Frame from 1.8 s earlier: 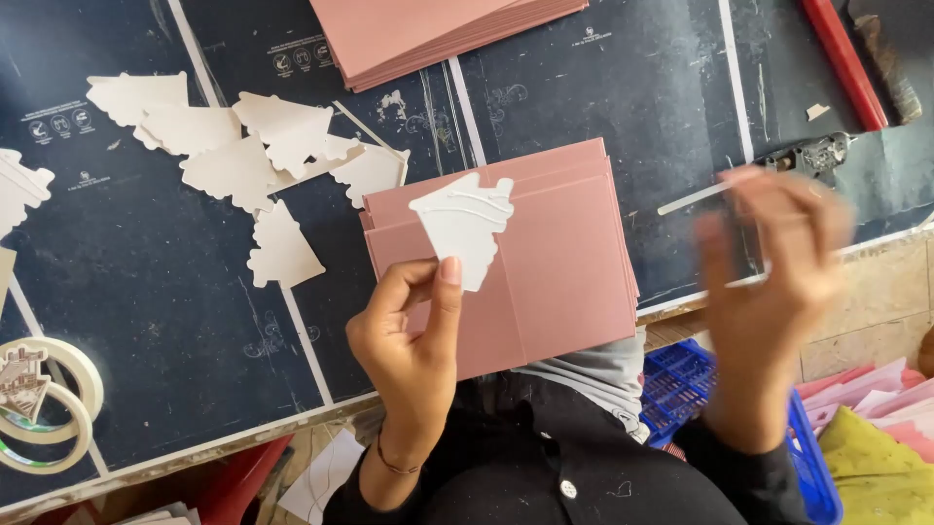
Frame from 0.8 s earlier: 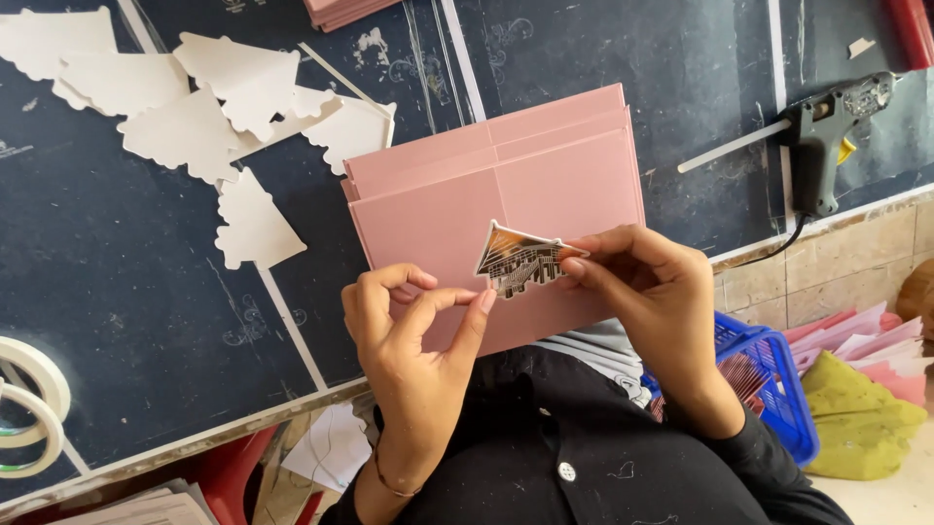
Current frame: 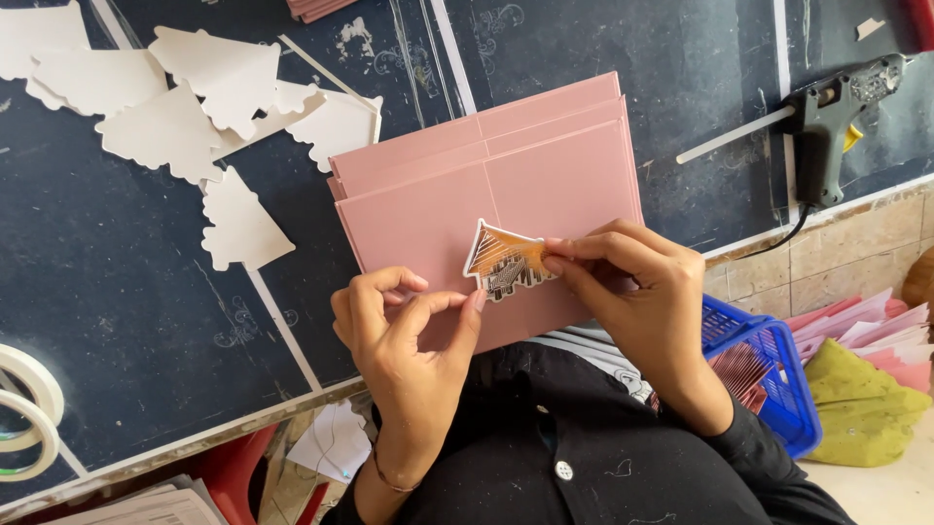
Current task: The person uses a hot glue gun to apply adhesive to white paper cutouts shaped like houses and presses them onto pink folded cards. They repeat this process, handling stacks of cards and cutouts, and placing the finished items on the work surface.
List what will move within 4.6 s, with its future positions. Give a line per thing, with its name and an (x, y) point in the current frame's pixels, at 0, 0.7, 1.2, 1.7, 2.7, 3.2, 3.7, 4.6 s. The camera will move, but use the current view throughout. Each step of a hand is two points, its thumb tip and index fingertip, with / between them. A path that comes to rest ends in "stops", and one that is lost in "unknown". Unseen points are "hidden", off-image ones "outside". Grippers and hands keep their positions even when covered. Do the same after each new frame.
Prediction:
pink folded card: outside outside outside outside outside outside outside (589, 218)
left hand: (484, 286)/(466, 301) (482, 283)/(469, 305) (484, 283)/(465, 316) (537, 320)/(434, 179) (612, 244)/(601, 105) outside outside (467, 399)/(519, 342)
right hand: (547, 259)/(556, 254) (546, 256)/(552, 250) (548, 252)/(552, 251) (597, 233)/(617, 202) (811, 161)/(807, 161) (741, 127)/(734, 119) (758, 124)/(753, 108) (765, 228)/(769, 228)

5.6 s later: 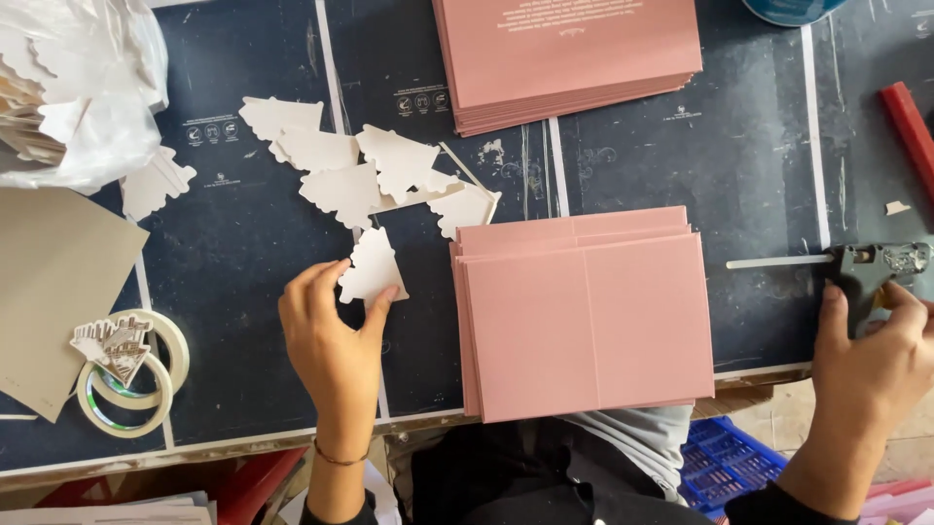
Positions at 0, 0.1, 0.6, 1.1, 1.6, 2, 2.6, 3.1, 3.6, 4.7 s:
hot glue gun: (867, 271) (869, 273) (859, 272) (866, 269) (878, 270) (878, 270) (878, 270) (878, 270) (878, 270) (918, 351)
house-shaped paper cutout: (372, 268) (367, 271) (425, 264) (560, 341) (603, 307) (661, 314) (638, 339) (638, 325) (667, 250) (631, 281)
left hand: (385, 286)/(344, 266) (375, 289)/(345, 284) (420, 296)/(418, 276) (509, 332)/(539, 307) (578, 322)/(559, 308) (647, 337)/(623, 352) (626, 292)/(631, 286) (621, 267)/(621, 240) (661, 322)/(644, 292) (593, 308)/(582, 326)
right hand: (837, 290)/(891, 290) (836, 292)/(890, 293) (825, 290)/(881, 288) (822, 291)/(880, 287) (837, 303)/(905, 290) (731, 357)/(707, 311) (669, 336)/(673, 334) (690, 331)/(681, 331) (652, 323)/(656, 289) (873, 409)/(802, 366)

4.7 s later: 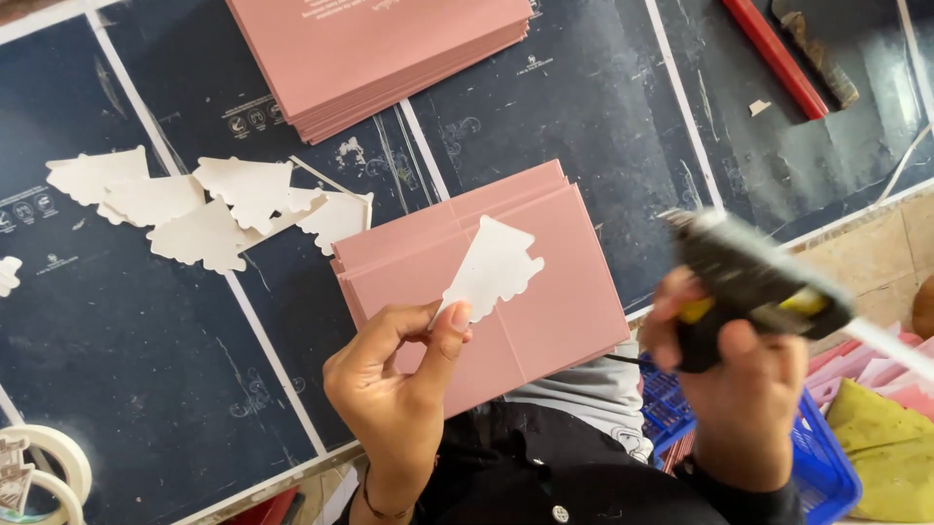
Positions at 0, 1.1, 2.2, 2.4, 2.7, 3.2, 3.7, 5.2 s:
hot glue gun: (747, 277) (597, 325) (588, 322) (581, 334) (602, 317) (653, 308) (761, 166) (752, 170)
house-shaped paper cutout: (492, 268) (470, 276) (454, 273) (450, 269) (454, 273) (449, 267) (442, 256) (500, 317)
left hand: (460, 308)/(457, 327) (443, 324)/(445, 327) (422, 325)/(420, 321) (414, 317)/(409, 313) (421, 320)/(417, 315) (412, 316)/(406, 310) (419, 310)/(418, 301) (475, 348)/(466, 353)
right hand: (735, 336)/(681, 303) (581, 343)/(597, 327) (576, 341)/(593, 328) (572, 348)/(596, 342) (584, 337)/(602, 325) (633, 314)/(638, 308) (750, 202)/(806, 162) (547, 311)/(557, 305)

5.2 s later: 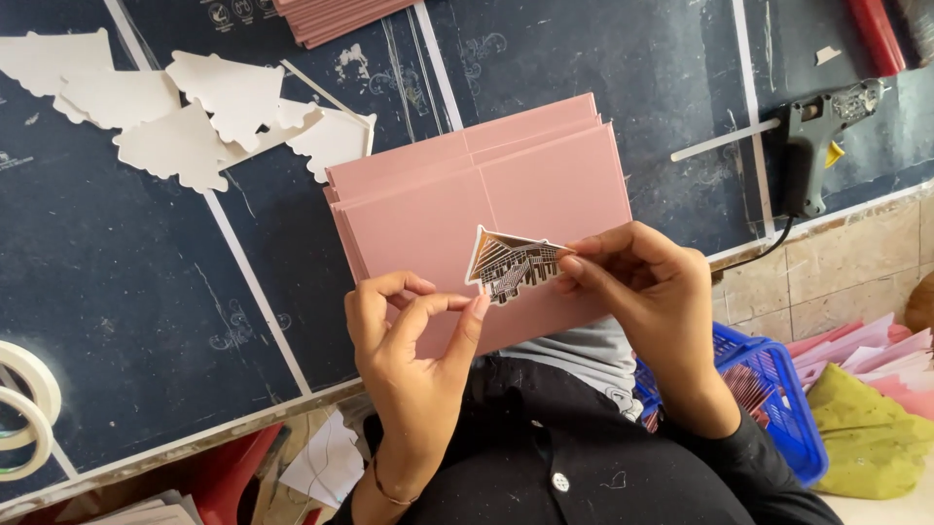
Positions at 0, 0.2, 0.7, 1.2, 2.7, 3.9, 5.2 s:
left hand: (483, 295)/(472, 300) (483, 290)/(470, 303) (483, 288)/(467, 308) (483, 287)/(467, 307) (483, 287)/(442, 304) (579, 261)/(540, 70) outside
right hand: (565, 263)/(576, 257) (557, 261)/(571, 259) (552, 260)/(569, 266) (554, 259)/(572, 270) (543, 257)/(560, 247) (670, 204)/(665, 190) (686, 228)/(690, 208)

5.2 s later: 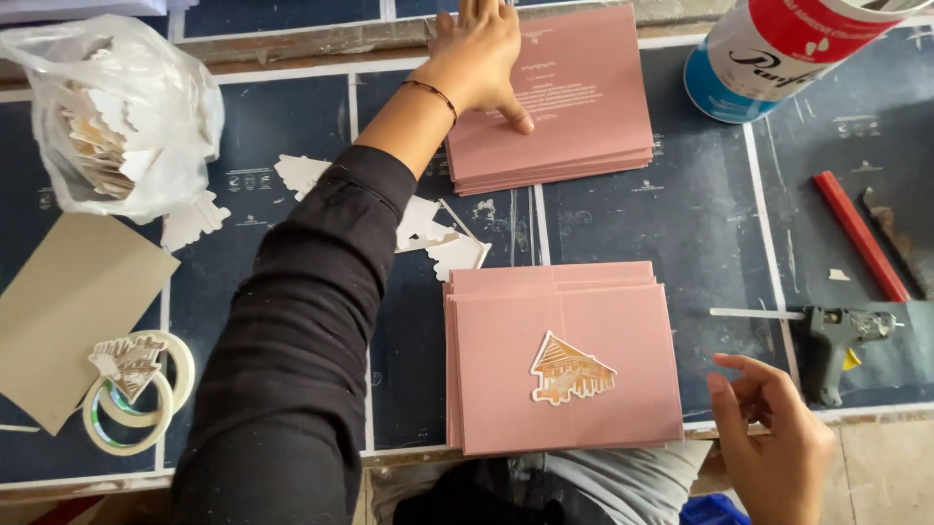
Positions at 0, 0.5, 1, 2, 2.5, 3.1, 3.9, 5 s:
pink folded card: (547, 90) (552, 81) (549, 87) (553, 367) (564, 334) (559, 342) (561, 365) (562, 367)
small bunch of house cutouts: hidden hidden hidden hidden hidden (151, 166) (365, 258) (365, 258)
left hand: (529, 131)/(506, 4) (525, 126)/outside (539, 47)/(497, 46) (54, 184)/(69, 127) (138, 212)/(141, 171) (136, 187)/(148, 173) (149, 163)/(140, 135) outside
right hand: (720, 379)/(724, 363) (717, 398)/(718, 385) (697, 411)/(690, 407) (589, 351)/(582, 348) (577, 337)/(572, 338) (570, 337)/(566, 338) (575, 344)/(569, 344) (570, 340)/(565, 339)

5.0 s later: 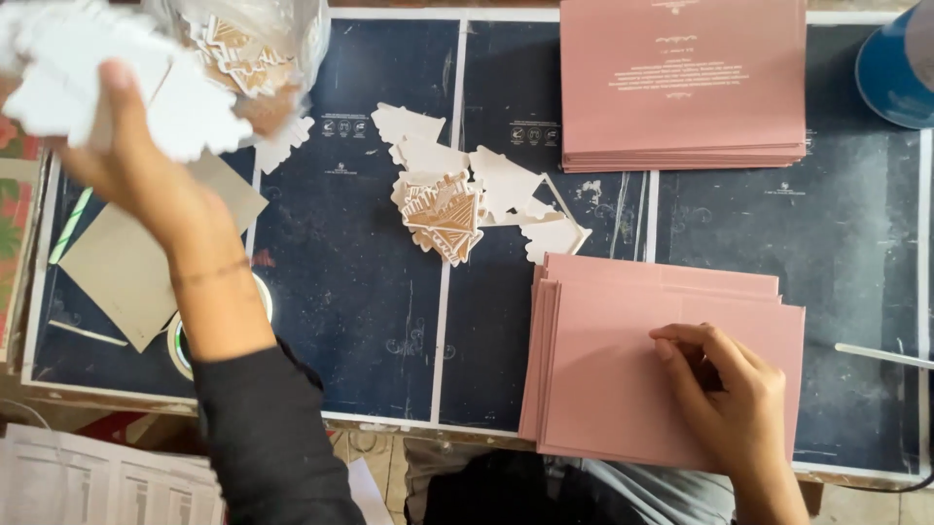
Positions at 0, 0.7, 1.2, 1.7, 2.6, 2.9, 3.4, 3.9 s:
large bunch of house cutouts: (124, 85) (402, 188) (378, 184) stops
house-shaped paper cutout: hidden hidden (461, 157) (466, 136) (622, 259) (666, 328) (786, 394) (708, 342)
left hand: (119, 77)/(37, 71) (413, 215)/(391, 179) (481, 183)/(463, 126) (455, 128)/(447, 133) (602, 278)/(546, 313) (643, 329)/(630, 329) (777, 420)/(752, 395) (679, 359)/(671, 353)
right hand: (668, 344)/(662, 342) outside/(912, 407) unknown

